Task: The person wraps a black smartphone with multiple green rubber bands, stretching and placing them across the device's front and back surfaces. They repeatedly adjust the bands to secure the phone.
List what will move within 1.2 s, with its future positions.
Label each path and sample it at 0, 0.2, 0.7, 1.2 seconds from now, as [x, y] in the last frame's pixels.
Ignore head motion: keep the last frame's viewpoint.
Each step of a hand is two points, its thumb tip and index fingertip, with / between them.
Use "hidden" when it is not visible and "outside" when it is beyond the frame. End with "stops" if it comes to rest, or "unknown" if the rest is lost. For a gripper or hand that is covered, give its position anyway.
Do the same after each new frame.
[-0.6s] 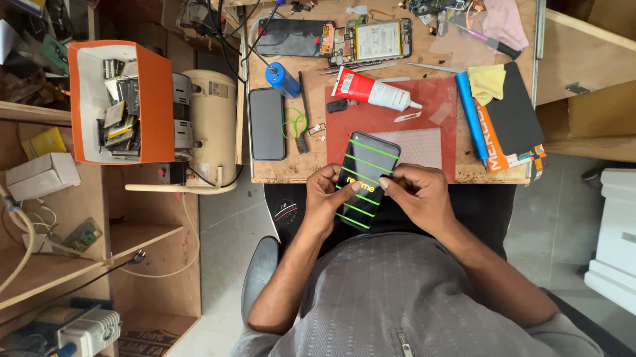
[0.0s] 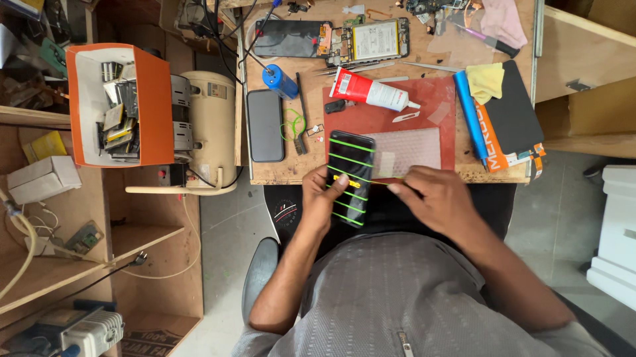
black smartphone wrapped in green bands: [350, 178] [338, 178] [348, 188] [376, 202]
green rubber band: [381, 183] [406, 185] [391, 191] hidden
left hand: [349, 177]/[352, 173] [338, 175]/[341, 168] [348, 190]/[350, 178] [368, 207]/[370, 188]
right hand: [396, 186]/[416, 192] [458, 188]/[477, 199] [471, 160]/[432, 162] [459, 183]/[382, 161]

